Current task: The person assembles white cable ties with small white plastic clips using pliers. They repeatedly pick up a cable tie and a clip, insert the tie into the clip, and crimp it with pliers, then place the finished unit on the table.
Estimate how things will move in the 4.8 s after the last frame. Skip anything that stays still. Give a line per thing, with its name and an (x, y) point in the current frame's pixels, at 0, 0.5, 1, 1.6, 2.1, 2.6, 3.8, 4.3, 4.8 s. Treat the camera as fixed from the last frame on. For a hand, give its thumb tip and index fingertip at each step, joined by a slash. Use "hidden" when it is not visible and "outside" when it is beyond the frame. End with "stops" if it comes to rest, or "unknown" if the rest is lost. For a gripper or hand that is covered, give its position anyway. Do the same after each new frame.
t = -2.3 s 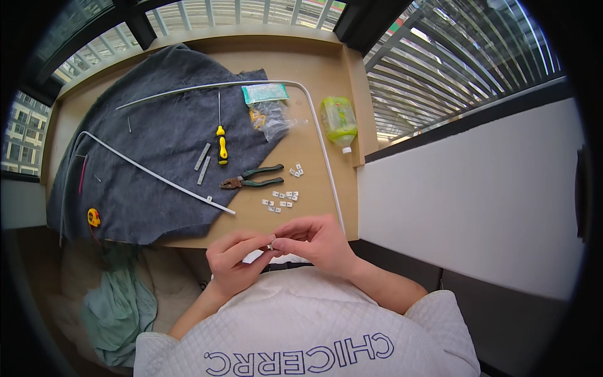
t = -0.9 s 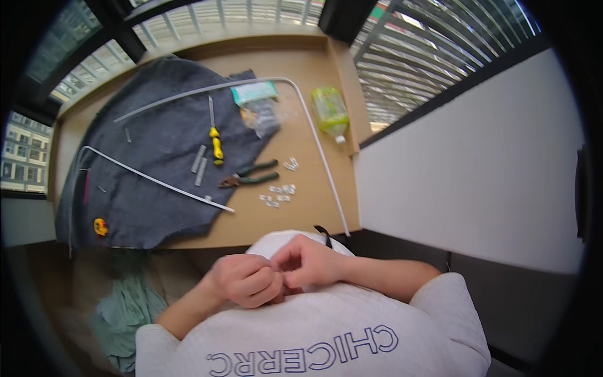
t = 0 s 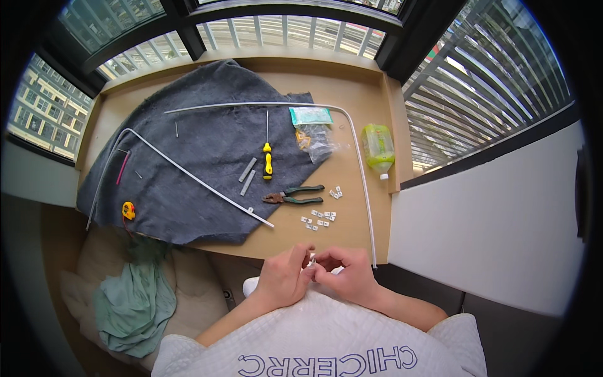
green-handled pliers: (285, 196) (285, 196) (285, 196) (287, 198) (303, 218) (307, 260) (324, 276) (319, 269) (316, 255)
small white clip: (312, 258) (309, 288) (304, 260) (271, 242) (231, 221) (240, 264) (258, 283) (248, 267) (250, 240)
left hand: (316, 265)/(310, 259) (307, 289)/(312, 282) (302, 267)/(304, 256) (266, 243)/(266, 232) (226, 222)/(225, 213) (232, 257)/(231, 251) (248, 277)/(251, 269) (242, 264)/(239, 254) (241, 241)/(239, 229)
right hand: (313, 271)/(313, 263) (314, 295)/(314, 289) (313, 262)/(303, 259) (298, 207)/(300, 202) (320, 246)/(325, 241) (332, 283)/(357, 271) (344, 291)/(372, 282) (337, 283)/(365, 280) (329, 276)/(351, 275)

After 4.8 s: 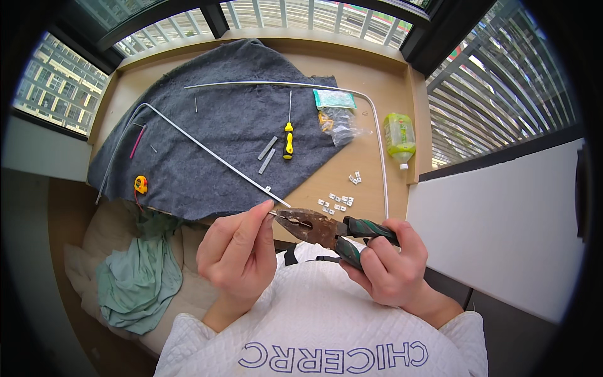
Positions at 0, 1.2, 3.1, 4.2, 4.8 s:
green-handled pliers: (339, 235) (363, 245) (351, 242) (342, 239) (335, 223)
small white clip: (273, 214) (277, 241) (281, 235) (274, 225) (279, 199)
left hand: (263, 214)/(263, 201) (269, 240)/(265, 231) (267, 239)/(281, 215) (267, 223)/(268, 215) (270, 205)/(278, 190)
right hand: (349, 259)/(372, 258) (362, 273)/(391, 262) (365, 272)/(393, 260) (361, 267)/(382, 260) (345, 262)/(365, 256)

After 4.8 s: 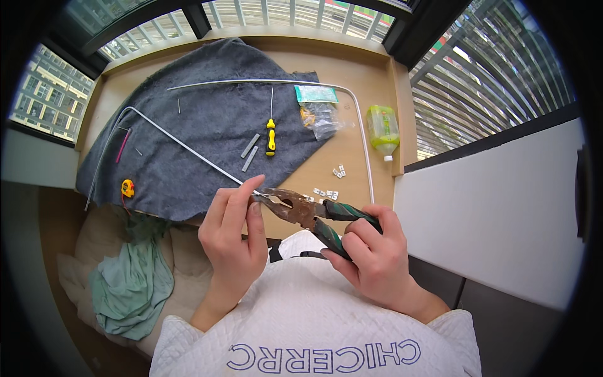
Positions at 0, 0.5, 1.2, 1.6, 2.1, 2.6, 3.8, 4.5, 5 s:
green-handled pliers: (316, 215) (344, 199) (280, 172) stops
small white clip: (257, 193) (259, 219) (254, 209) (280, 213) (314, 228) (308, 283) (318, 285) (291, 320) (305, 197)
left hand: (249, 200)/(257, 184) (255, 218)/(253, 202) (254, 207)/(244, 206) (273, 215)/(277, 199) (308, 239)/(303, 219) (301, 282)/(296, 271) (301, 285)/(311, 276) (319, 346)/(367, 288) (244, 187)/(245, 189)
right hand: (329, 255)/(349, 247) (351, 238)/(364, 233) (291, 187)/(297, 179) (291, 185)/(291, 180) (323, 250)/(311, 220) (311, 298)/(307, 270) (320, 285)/(321, 269) (274, 299)/(267, 295) (307, 203)/(293, 192)

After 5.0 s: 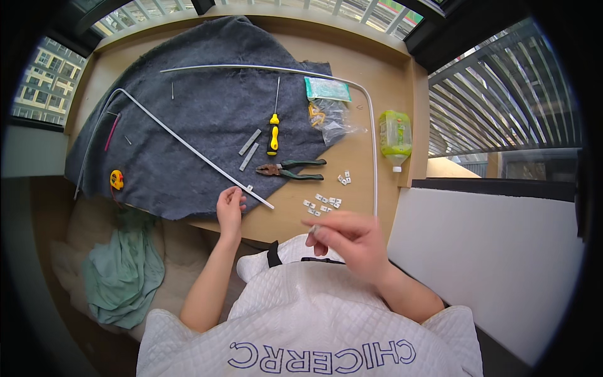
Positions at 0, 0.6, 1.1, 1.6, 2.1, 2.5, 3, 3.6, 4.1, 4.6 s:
bent white rail: (165, 126) (159, 141) (151, 162) (159, 162) (161, 164) (165, 162) (169, 155) (164, 153) (161, 153) (159, 151)
small white clip: (314, 230) (319, 252) (269, 272) (269, 271) (266, 276) (265, 279) (264, 278) (253, 276) (258, 266) (256, 266)
left hand: (242, 188)/(242, 188) (224, 205)/(225, 202) (231, 262)/(225, 239) (229, 252)/(229, 236) (225, 255)/(226, 239) (228, 256)/(227, 240) (229, 255)/(228, 239) (217, 252)/(222, 236) (237, 263)/(245, 256) (253, 272)/(245, 263)
right hand: (315, 237)/(301, 223) (324, 256)/(317, 245) (270, 277)/(260, 270) (264, 271)/(259, 268) (262, 277)/(263, 272) (260, 281)/(268, 276) (258, 270)/(260, 272) (244, 270)/(255, 286) (230, 235)/(241, 248) (219, 229)/(231, 243)

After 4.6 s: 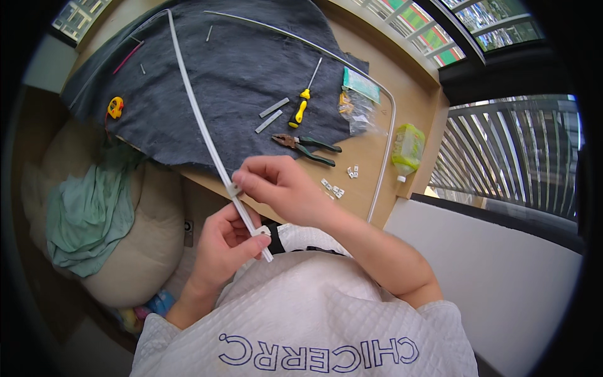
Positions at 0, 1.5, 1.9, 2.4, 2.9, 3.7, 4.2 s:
green-handled pliers: (299, 144) (299, 144) (299, 144) (301, 147) (376, 238) (376, 254) (373, 257)
bent white rail: (186, 81) (200, 66) (204, 60) stops
small white clip: (263, 232) (275, 161) stops
small white clip: (351, 172) (350, 172) (312, 164) (311, 176) (356, 220) (356, 265) (348, 262)
left hand: (265, 237)/(257, 226) (286, 182)/(281, 179) (300, 169)/(301, 161) (287, 201)/(285, 186) (310, 215)/(324, 193) (309, 238)/(323, 230) (305, 240)/(320, 233)
right hand: (240, 179)/(246, 199) (344, 180)/(345, 178) (313, 169)/(313, 162) (307, 165)/(313, 165) (370, 268)/(400, 260) (378, 275)/(404, 274) (377, 276)/(403, 275)

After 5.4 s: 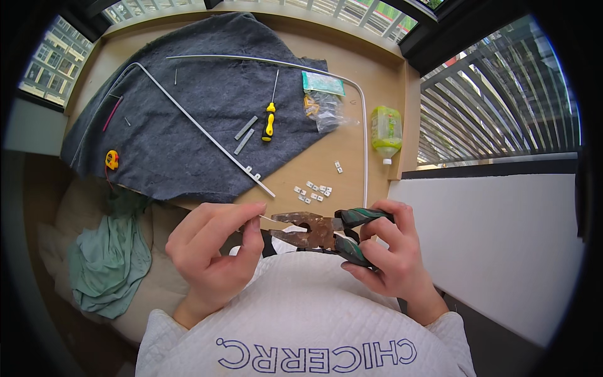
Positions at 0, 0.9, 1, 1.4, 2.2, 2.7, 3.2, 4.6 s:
green-handled pliers: (335, 232) (335, 233) (334, 232) (325, 228) (326, 225) (323, 226) (332, 222) (339, 269)
small white clip: (265, 218) (260, 220) (264, 218) (262, 211) (262, 204) (251, 202) (273, 253) (275, 250)
left hand: (249, 222)/(257, 206) (256, 220)/(259, 212) (258, 218)/(260, 213) (255, 211)/(253, 212) (253, 209)/(258, 199) (243, 205)/(242, 199) (267, 250)/(260, 250) (267, 238)/(281, 231)
right hand: (344, 265)/(369, 255) (351, 260)/(375, 253) (352, 259)/(375, 252) (340, 259)/(363, 254) (343, 256)/(366, 252) (334, 266)/(358, 256) (329, 284)/(349, 266) (359, 294)/(374, 284)

